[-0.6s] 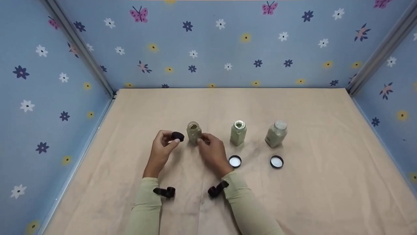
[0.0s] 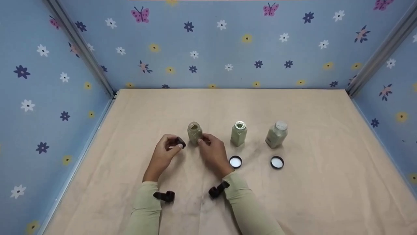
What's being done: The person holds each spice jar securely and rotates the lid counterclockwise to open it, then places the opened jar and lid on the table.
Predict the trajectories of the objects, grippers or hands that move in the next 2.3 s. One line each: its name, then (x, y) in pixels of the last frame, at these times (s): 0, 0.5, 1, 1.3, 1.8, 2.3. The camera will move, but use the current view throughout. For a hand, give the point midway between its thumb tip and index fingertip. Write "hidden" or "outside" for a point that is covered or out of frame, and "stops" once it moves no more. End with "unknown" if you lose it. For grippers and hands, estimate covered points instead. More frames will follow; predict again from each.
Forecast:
black round jar lid: (180, 142) (182, 145) (183, 146) (183, 147) (184, 149) (183, 151)
left hand: (176, 139) (179, 141) (180, 141) (180, 142) (181, 144) (181, 146)

